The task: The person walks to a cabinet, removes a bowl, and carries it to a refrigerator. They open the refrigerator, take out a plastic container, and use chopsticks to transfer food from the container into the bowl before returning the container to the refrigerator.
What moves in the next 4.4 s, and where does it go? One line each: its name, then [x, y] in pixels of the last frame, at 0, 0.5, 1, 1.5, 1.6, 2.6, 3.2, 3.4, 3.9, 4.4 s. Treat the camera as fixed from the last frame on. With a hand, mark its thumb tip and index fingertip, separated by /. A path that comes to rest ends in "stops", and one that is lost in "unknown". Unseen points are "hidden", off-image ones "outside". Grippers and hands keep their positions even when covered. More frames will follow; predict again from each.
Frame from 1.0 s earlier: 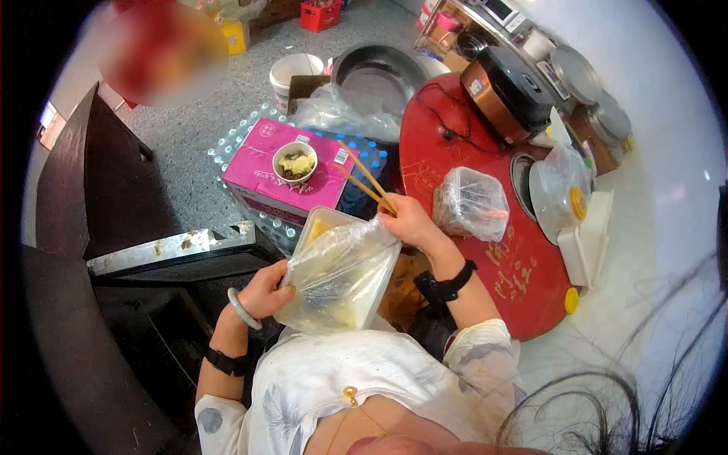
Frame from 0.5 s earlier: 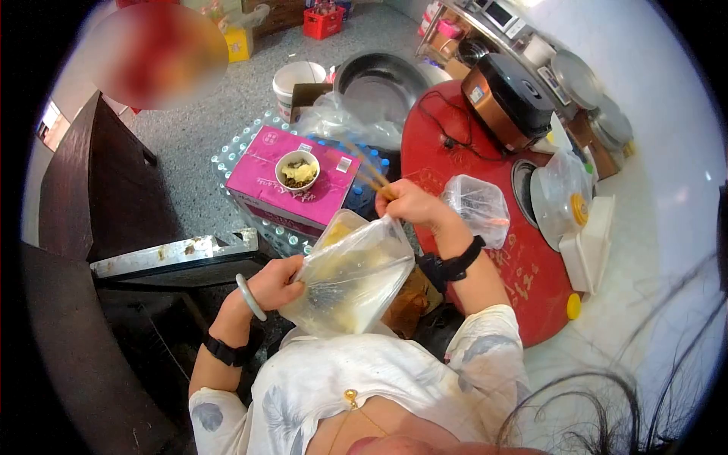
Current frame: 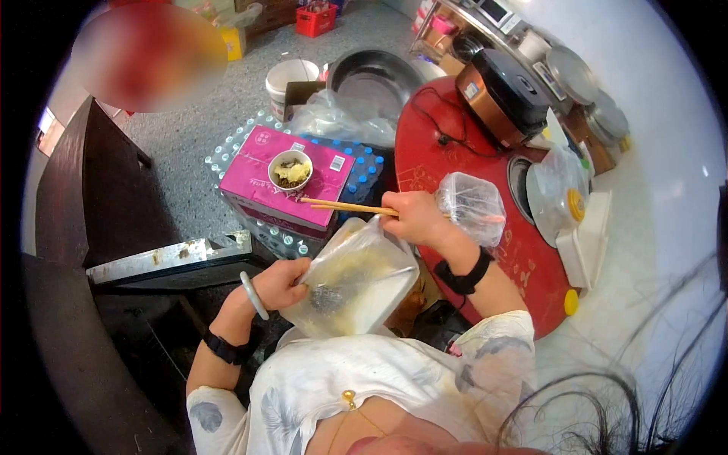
plastic container of yellow food: [350, 280] [366, 282] [374, 286] [382, 293] [383, 294] [376, 230] [188, 375] [181, 388] [184, 387] hidden
wooden chopsticks: [350, 207] [381, 172] [379, 189] [384, 200] [385, 204] [496, 187] [374, 173] [338, 172] [198, 177] [157, 251]
plastic-wrapped container of dark food: [471, 208] [471, 208] [471, 208] [471, 208] [471, 208] [476, 207] [420, 114] [369, 103] [263, 241] [220, 300]
clear plastic wrap: [353, 273] [367, 275] [374, 281] [384, 289] [386, 291] [375, 225] [185, 376] [177, 389] [182, 388] hidden
left hand: [305, 284]/[313, 274] [317, 282]/[325, 274] [328, 287]/[331, 278] [358, 271]/[354, 267] [360, 264]/[356, 267] [329, 219]/[328, 213] [184, 406]/[187, 399] [186, 413]/[190, 408] [190, 415]/[194, 411] [182, 430]/[181, 422]
right hand: [387, 216]/[390, 209] [388, 212]/[382, 210] [386, 223]/[385, 225] [388, 237]/[391, 240] [389, 239]/[391, 241] [496, 208]/[493, 203] [393, 163]/[392, 152] [357, 164]/[357, 154] [213, 220]/[211, 210] [179, 282]/[178, 284]

